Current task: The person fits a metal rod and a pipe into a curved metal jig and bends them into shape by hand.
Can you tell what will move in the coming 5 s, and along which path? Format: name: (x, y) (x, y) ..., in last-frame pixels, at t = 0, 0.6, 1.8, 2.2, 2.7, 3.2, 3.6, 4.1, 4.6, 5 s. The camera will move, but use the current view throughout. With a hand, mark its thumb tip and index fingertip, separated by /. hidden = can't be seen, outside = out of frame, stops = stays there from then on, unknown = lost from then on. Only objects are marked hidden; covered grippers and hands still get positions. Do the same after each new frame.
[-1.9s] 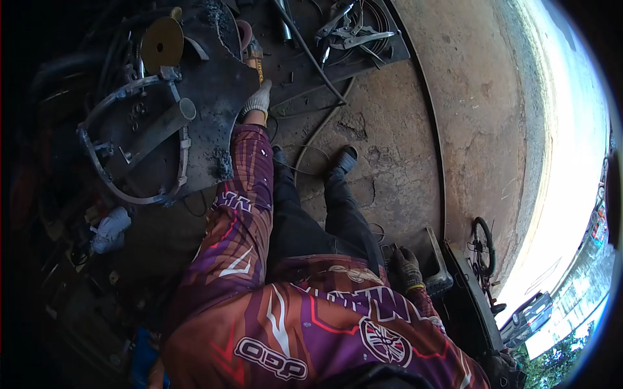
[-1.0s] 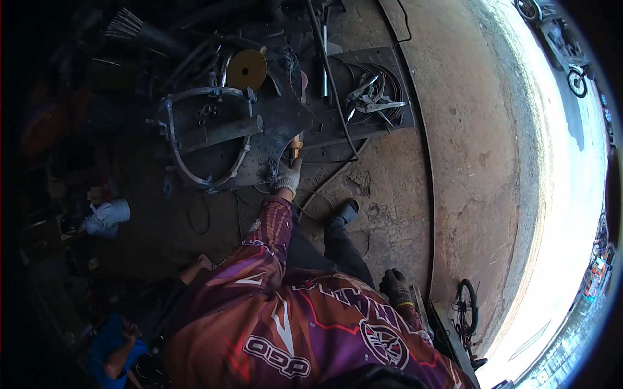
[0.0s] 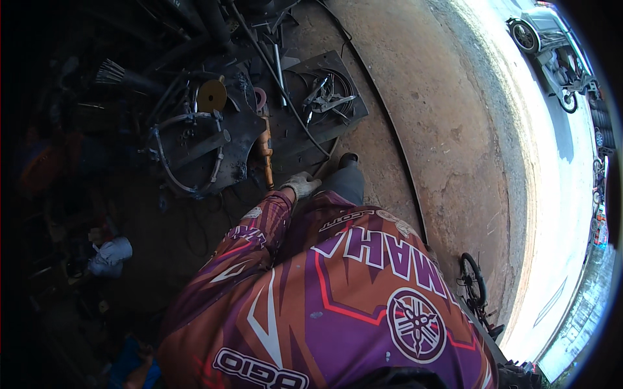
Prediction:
thin metal rod: hidden hidden hidden hidden hidden hidden hidden hidden (265, 3) outside
bunch of thin metal rods: hidden hidden hidden hidden hidden hidden hidden hidden (265, 3) outside
left hand: (321, 182)/(310, 180) (326, 162)/(320, 164) (353, 1)/(354, 8) (260, 10)/(260, 18) (239, 15)/(236, 20) (236, 20)/(238, 22) (252, 13)/(255, 13) (252, 16)/(252, 20) outside outside
right hand: (415, 242)/(419, 242) (441, 144)/(440, 148) (424, 38)/(428, 44) (424, 18)/(426, 17) outside outside outside outside outside outside

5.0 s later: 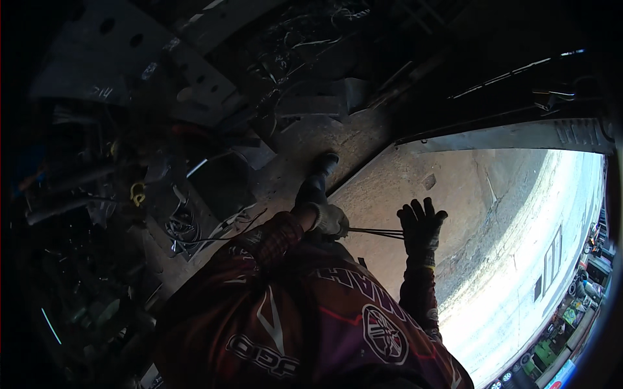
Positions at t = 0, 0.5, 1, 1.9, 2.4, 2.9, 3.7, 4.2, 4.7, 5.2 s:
thin metal rod: (374, 230) (326, 264) (217, 276) (136, 249) (169, 215) (157, 239) (143, 235) (108, 231) (114, 242) (107, 238)
bunch of thin metal rods: (376, 233) (342, 251) (239, 259) (135, 223) (99, 185) hidden hidden hidden hidden hidden
left hand: (343, 233)/(346, 234) (292, 272)/(302, 271) (207, 285)/(208, 281) (124, 247)/(130, 244) (93, 202)/(97, 202) (93, 186)/(87, 173) (88, 201)/(88, 192) (104, 236)/(110, 234) (113, 240)/(116, 236) (109, 240)/(113, 237)
right hand: (440, 214)/(423, 200) (359, 228)/(345, 218) (234, 280)/(222, 267) (146, 257)/(150, 250) (169, 228)/(173, 228) (156, 258)/(161, 250) (146, 257)/(147, 249) (119, 247)/(121, 236) (190, 257)/(199, 258) (152, 232)/(157, 224)

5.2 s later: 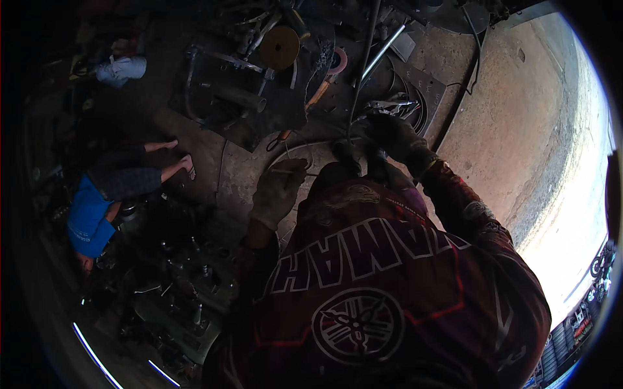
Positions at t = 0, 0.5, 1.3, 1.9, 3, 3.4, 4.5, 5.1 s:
thin metal rod: (292, 172) (277, 155) (214, 158) (216, 167) (201, 156) (274, 108) (297, 63) hidden
silver metal pipe: hidden hidden hidden hidden outside (338, 110) (350, 67) (355, 63)
left hand: (301, 170)/(304, 165) (269, 161)/(274, 154) (220, 162)/(223, 152) (218, 167)/(223, 158) (200, 154)/(210, 145) (285, 117)/(299, 120) (331, 101)/(335, 78) (333, 90)/(344, 74)
right hand: (369, 132)/(368, 123) (298, 53)/(313, 49) (279, 17)/(287, 12) outside (267, 6)/outside (317, 154)/(322, 132) (351, 98)/(357, 101) (351, 95)/(354, 96)

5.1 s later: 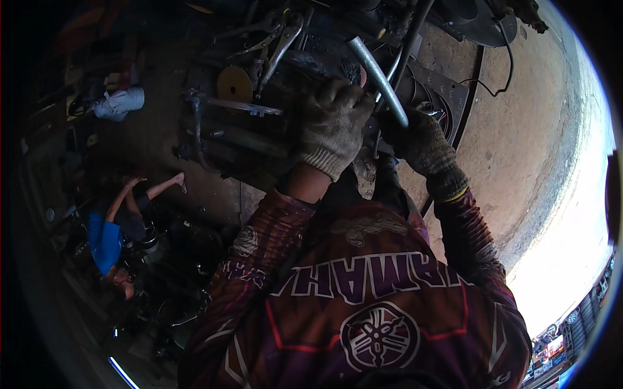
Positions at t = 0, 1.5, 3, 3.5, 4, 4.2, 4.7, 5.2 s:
thin metal rod: hidden hidden hidden (351, 95) (344, 107) (349, 107) (346, 108) (346, 112)
silver metal pipe: (382, 85) (412, 80) (402, 132) (387, 145) (363, 159) (367, 159) (366, 158) (354, 162)
left hand: (362, 118)/(372, 99) (370, 115)/(371, 108) (310, 92)/(346, 72) (318, 92)/(346, 84) (325, 95)/(341, 91) (326, 93)/(338, 89) (324, 96)/(342, 93) (332, 94)/(344, 95)
right hand: (384, 124)/(384, 121) (404, 120)/(399, 117) (418, 166)/(418, 166) (397, 180)/(394, 173) (359, 196)/(361, 185) (362, 195)/(365, 181) (368, 192)/(367, 182) (346, 198)/(351, 186)

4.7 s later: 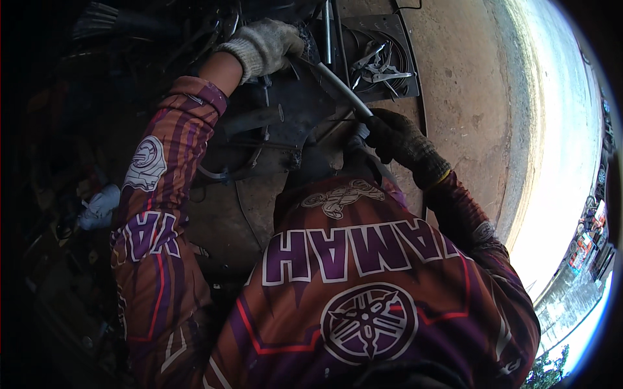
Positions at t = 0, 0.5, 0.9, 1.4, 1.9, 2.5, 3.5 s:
silver metal pipe: (348, 92) (339, 102) (329, 111) (339, 102) (340, 101) (328, 110) (334, 108)
right hand: (368, 118)/(362, 118) (353, 135)/(350, 130) (335, 143)/(331, 140) (344, 136)/(349, 130) (348, 135)/(347, 133) (333, 145)/(329, 140) (341, 144)/(338, 137)

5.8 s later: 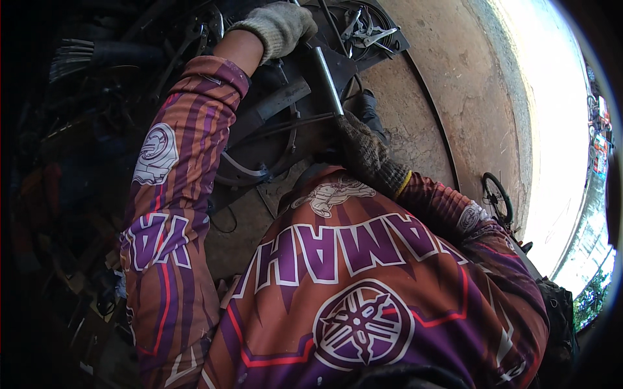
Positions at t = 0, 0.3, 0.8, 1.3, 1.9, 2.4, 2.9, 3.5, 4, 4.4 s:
thin metal rod: (309, 44) (306, 44) (302, 44) (304, 43) (308, 41) (301, 44) (335, 5) outside (382, 3) (403, 19)
silver metal pipe: (330, 85) (328, 85) (324, 85) (328, 85) (410, 103) (424, 93) (436, 72) outside outside outside
left hand: (286, 39)/(301, 38) (283, 38)/(297, 37) (280, 39)/(293, 37) (282, 38)/(295, 36) (282, 31)/(293, 26) (289, 39)/(303, 34) (326, 13)/(348, 8) outside (314, 23)/(308, 13) (358, 51)/(343, 42)
right hand: (338, 118)/(323, 114) (333, 121)/(324, 109) (325, 121)/(315, 113) (333, 119)/(327, 107) (415, 138)/(409, 129) (428, 120)/(425, 116) (436, 94)/(431, 94) (429, 19)/(392, 11) (444, 21)/(409, 3) (456, 25)/(422, 8)

